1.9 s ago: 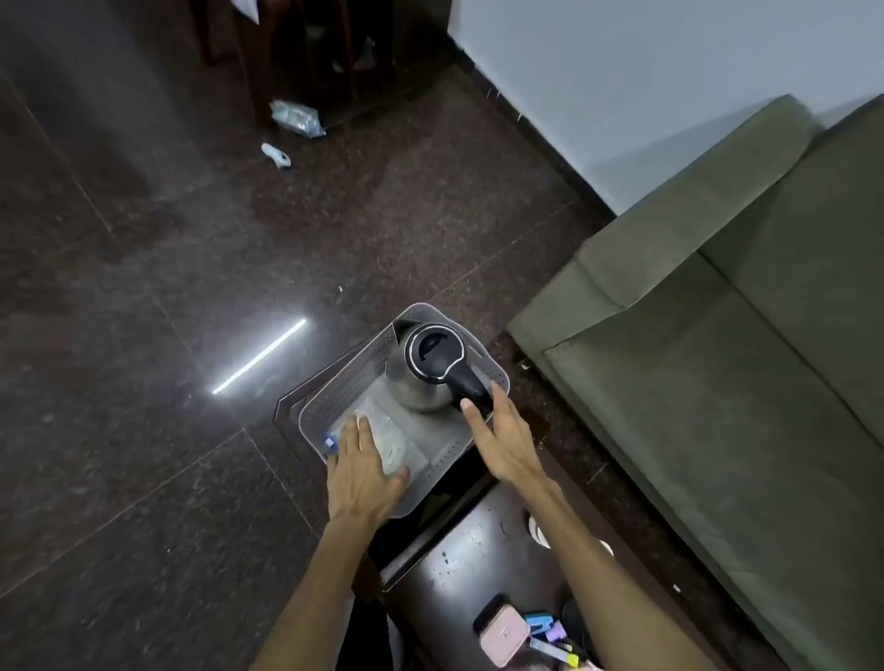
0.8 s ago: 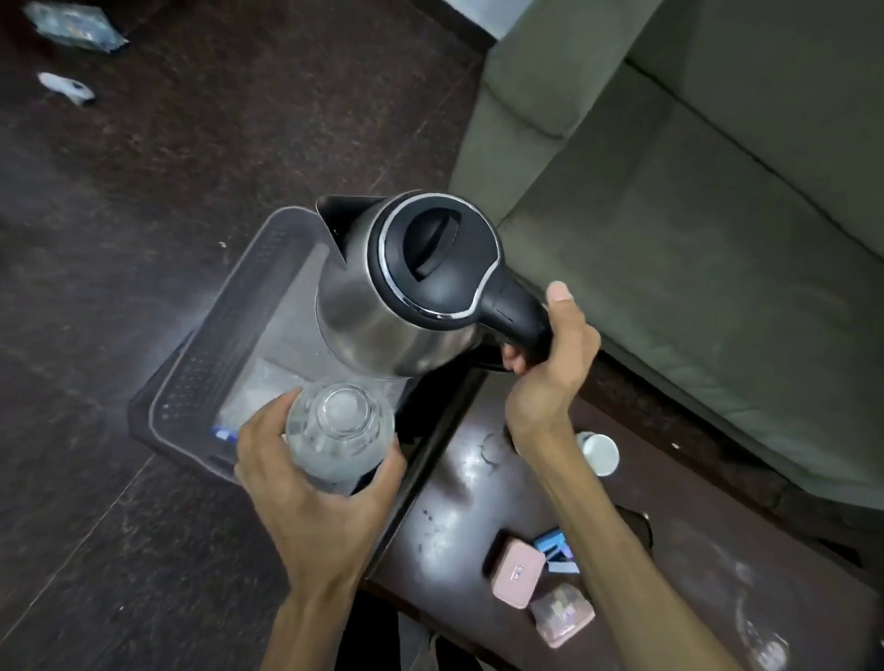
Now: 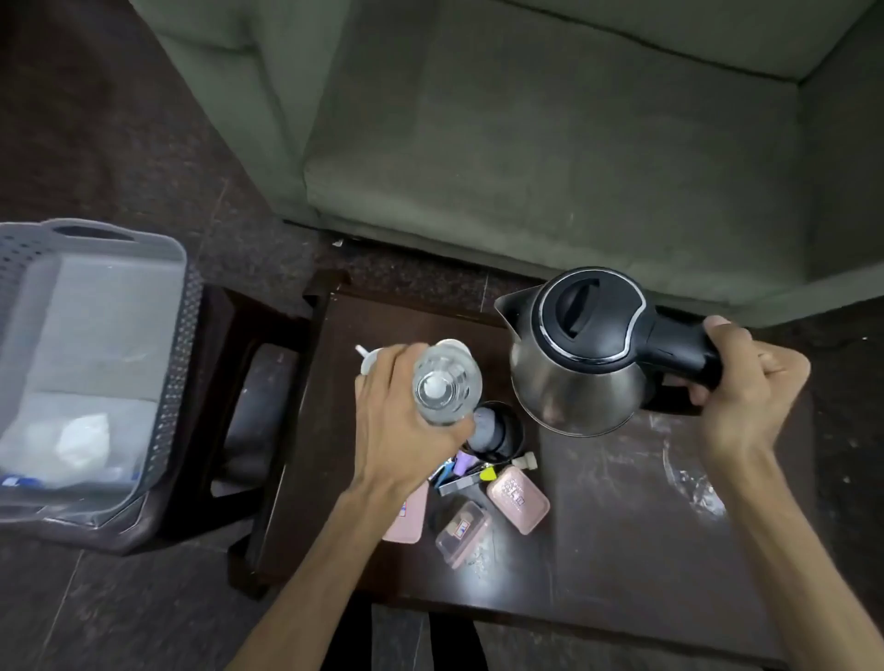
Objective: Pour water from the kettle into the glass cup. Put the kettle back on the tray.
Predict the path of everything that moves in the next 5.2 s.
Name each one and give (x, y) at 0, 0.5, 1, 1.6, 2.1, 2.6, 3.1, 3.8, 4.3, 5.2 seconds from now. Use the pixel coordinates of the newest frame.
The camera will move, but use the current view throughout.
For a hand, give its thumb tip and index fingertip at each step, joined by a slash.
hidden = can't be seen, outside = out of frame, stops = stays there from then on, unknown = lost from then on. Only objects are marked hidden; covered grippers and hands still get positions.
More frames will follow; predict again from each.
steel kettle with black lid: (586, 351) (661, 373) (652, 412) (651, 425) (656, 434) (656, 439) (658, 438) (653, 435) (651, 426) (261, 278)
clear drinking glass: (446, 383) (538, 363) (531, 382) stops
left hand: (464, 419)/(432, 358) (552, 395)/(533, 338) (546, 406)/(524, 358) (543, 414)/(520, 355) (542, 414)/(520, 358) (541, 414)/(519, 361) (542, 415)/(518, 360) (541, 414)/(516, 359) (550, 410)/(512, 347) (87, 302)/(118, 286)
right hand: (709, 317)/(716, 391) (749, 342)/(754, 400) (682, 359)/(720, 408) (667, 351)/(680, 392) (673, 358)/(698, 407) (673, 356)/(689, 400) (675, 355)/(695, 403) (671, 356)/(702, 409) (721, 375)/(730, 419) (278, 191)/(337, 283)

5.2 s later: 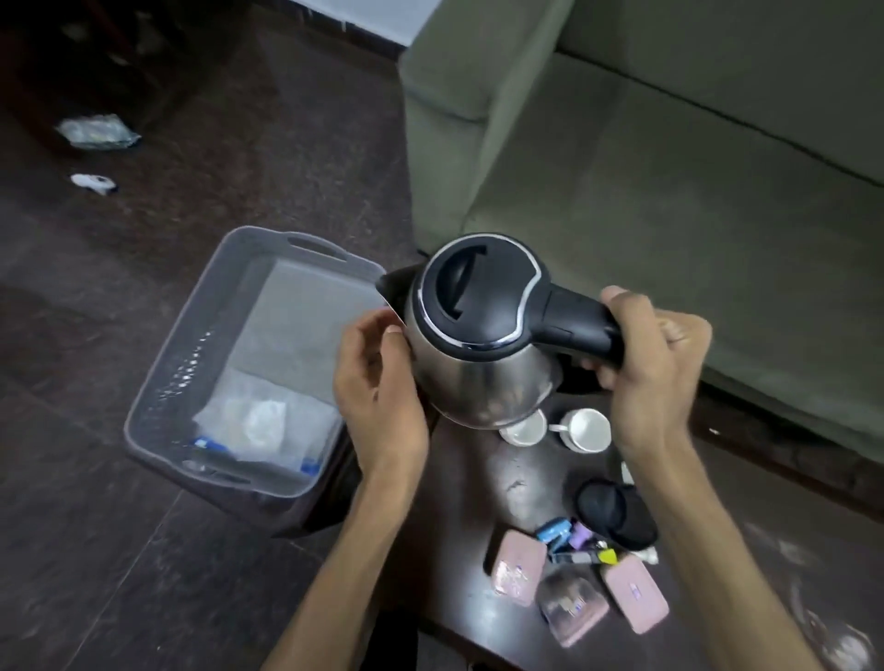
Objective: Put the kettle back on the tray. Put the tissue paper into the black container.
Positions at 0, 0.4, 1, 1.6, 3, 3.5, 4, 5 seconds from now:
steel kettle with black lid: (483, 329) (295, 264) (277, 288) stops
clear zip bag with blue seal: (265, 423) (265, 423) (265, 423) (243, 419) (640, 548) (671, 578) (700, 605) (589, 550)
white tissue paper: (264, 422) (264, 422) (264, 422) (242, 412) hidden hidden hidden (625, 502)
left hand: (388, 334)/(395, 321) (187, 271)/(201, 251) (204, 336)/(200, 313) (198, 423)/(201, 402) (583, 514)/(587, 500) unknown
right hand: (608, 290)/(614, 369) (339, 221)/(366, 287) (376, 280)/(359, 285) (281, 401)/(280, 397) (655, 562)/(666, 567) unknown

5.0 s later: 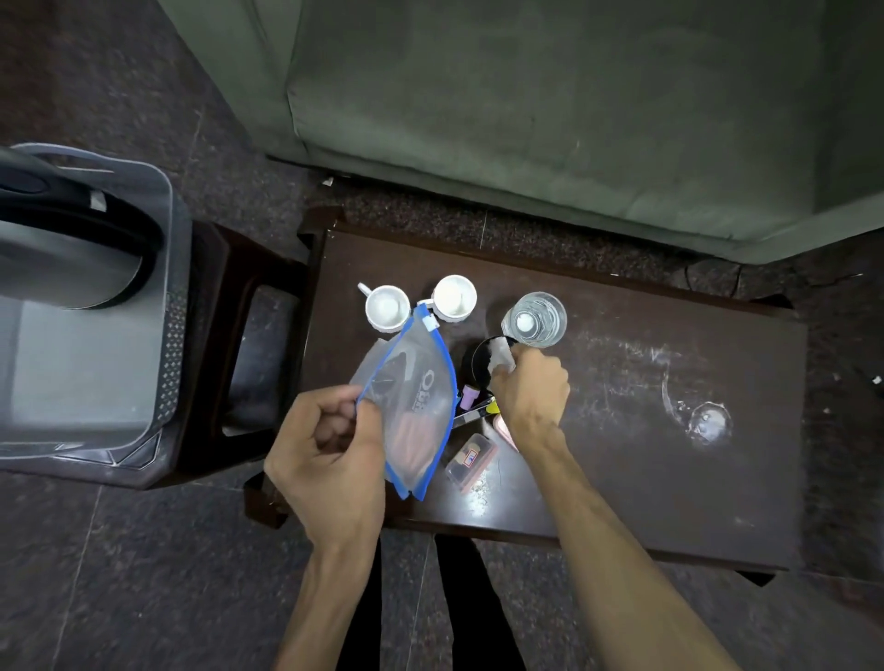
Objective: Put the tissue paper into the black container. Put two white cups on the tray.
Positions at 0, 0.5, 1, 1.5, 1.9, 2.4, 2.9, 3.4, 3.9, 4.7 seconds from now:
clear zip bag with blue seal: (409, 401) (344, 443) (320, 426) (264, 421) (216, 421) (21, 368) (73, 386) (84, 389) stops
white cup: (387, 307) (387, 307) (387, 307) (387, 307) (387, 307) (387, 307) (387, 307) (387, 307) (385, 306) (75, 355)
white cup: (453, 297) (453, 297) (453, 297) (453, 297) (453, 297) (453, 297) (453, 297) (453, 297) (450, 297) (152, 295)
left hand: (358, 399)/(361, 389) (296, 341)/(320, 340) (279, 432)/(274, 408) (195, 420)/(171, 393) (149, 426)/(145, 415) outside (60, 410)/(59, 398) (84, 393)/(91, 379) (398, 339)/(391, 314) (87, 351)/(97, 343)
right hand: (502, 363)/(509, 368) (430, 422)/(403, 404) (366, 403)/(369, 387) (334, 388)/(325, 365) (289, 392)/(277, 383) (88, 332)/(97, 310) (115, 407)/(102, 372) (143, 371)/(128, 362) (452, 327)/(455, 306) (125, 332)/(151, 334)

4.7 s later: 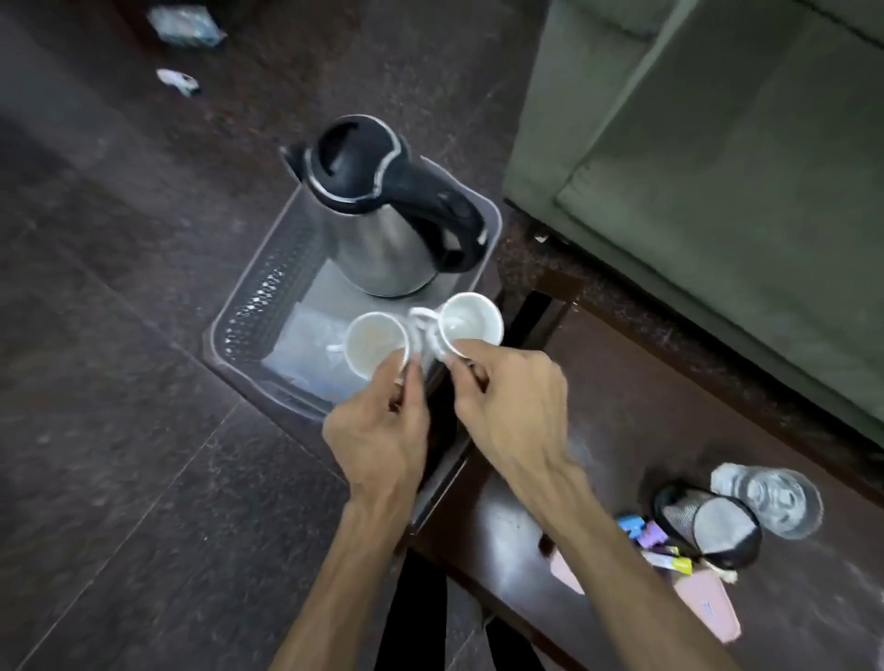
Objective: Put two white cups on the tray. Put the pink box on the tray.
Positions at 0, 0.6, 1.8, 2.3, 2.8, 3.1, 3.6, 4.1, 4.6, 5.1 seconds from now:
white cup: (376, 346) (262, 323) (268, 330) stops
white cup: (467, 325) (303, 278) (302, 287) stops
small pink box: (566, 570) (566, 570) (566, 570) (584, 549) (570, 551) (557, 553) (505, 489) (357, 379) (363, 386) (356, 393)
small pink box with clear base: (635, 609) (635, 609) (635, 609) (635, 609) (642, 610) (627, 606) (572, 516) (401, 330) (381, 341) (379, 347)
left hand: (411, 358)/(408, 349) (280, 330)/(279, 334) (545, 494)/(539, 482) (569, 558)/(556, 546) (545, 553)/(543, 544) (532, 553)/(532, 548) (482, 512)/(485, 496) (342, 408)/(333, 402) (359, 410)/(316, 364) (355, 408)/(319, 408)
right hand: (453, 358)/(462, 365) (297, 308)/(301, 308) (573, 486)/(570, 474) (666, 608)/(697, 629) (622, 622)/(657, 574) (629, 643)/(623, 561) (580, 516)/(586, 515) (423, 326)/(426, 334) (405, 347)/(403, 321) (391, 355)/(378, 323)

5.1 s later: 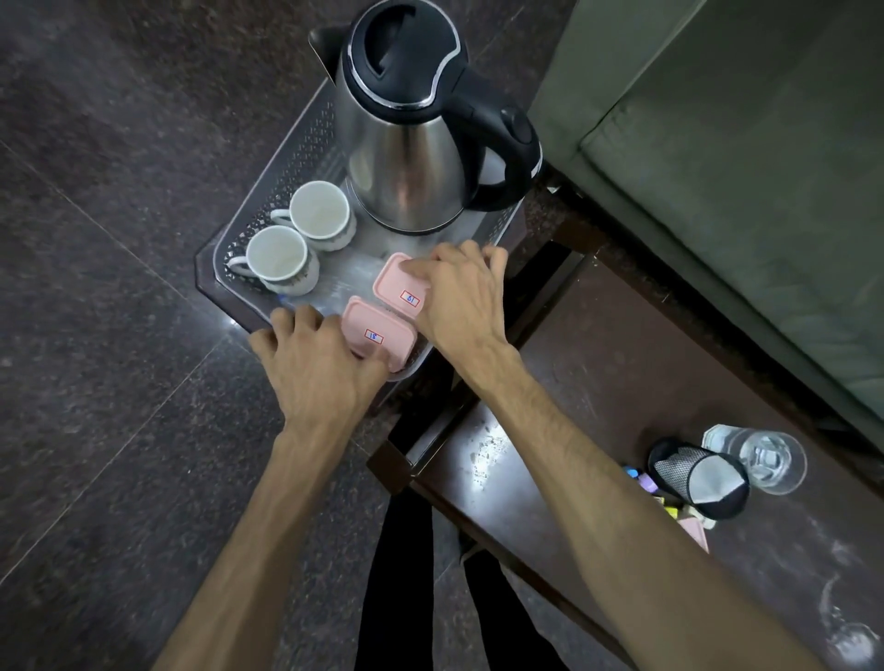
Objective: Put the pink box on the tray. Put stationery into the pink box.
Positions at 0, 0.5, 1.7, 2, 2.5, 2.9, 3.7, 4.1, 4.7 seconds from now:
small pink box: (693, 533) (693, 533) (675, 556) (660, 542) (455, 323) (353, 254) (347, 269) stops
left hand: (376, 348)/(336, 346) (404, 338)/(347, 315) (642, 542)/(643, 530) (637, 537)/(629, 522) (425, 328)/(425, 316) (330, 280)/(322, 249) (377, 324)/(365, 304) (565, 457)/(564, 448) (627, 484)/(614, 460)
right hand: (417, 296)/(404, 260) (436, 314)/(419, 284) (691, 576)/(695, 561) (677, 574)/(678, 568) (468, 362)/(482, 339) (384, 271)/(386, 240) (435, 311)/(432, 293) (587, 469)/(584, 458) (659, 493)/(643, 513)

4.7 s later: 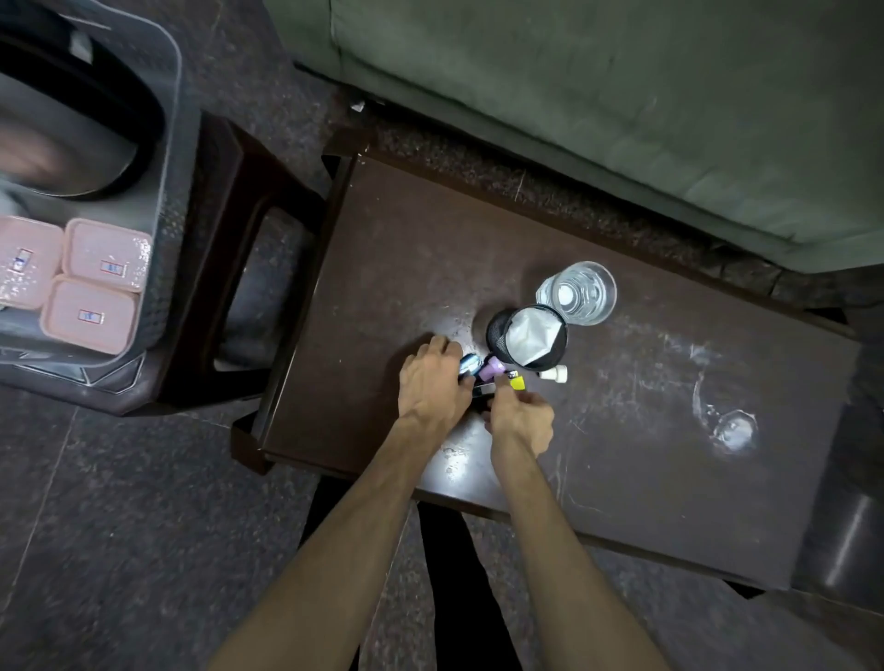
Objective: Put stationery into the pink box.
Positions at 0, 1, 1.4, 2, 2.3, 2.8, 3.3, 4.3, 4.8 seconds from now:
blue stapler: (468, 365) (421, 398) (397, 398) (47, 311) (68, 317) (82, 315) (93, 326) stops
yellow and silver stapler: (503, 385) (504, 428) (489, 434) (158, 247) (76, 257) (66, 258) (90, 261) stops
small purple stamp: (492, 368) (492, 368) (492, 368) (492, 368) hidden hidden hidden (467, 401) (445, 385)
small white stamp: (554, 374) (554, 374) (554, 374) (554, 374) (554, 374) (554, 374) (554, 374) (554, 374) (524, 392)
left hand: (470, 373)/(456, 354) (427, 401)/(414, 385) (402, 403)/(391, 393) (48, 298)/(13, 293) (61, 293)/(61, 304) (96, 303)/(69, 306) (196, 345)/(183, 335) (476, 405)/(468, 384) (465, 384)/(448, 383)
right hand: (500, 368)/(500, 393) (511, 430)/(511, 426) (496, 435)/(496, 434) (148, 237)/(129, 205) (68, 257)/(55, 242) (97, 267)/(67, 256) (402, 411)/(403, 392) (523, 404)/(523, 397) (518, 393)/(524, 389)

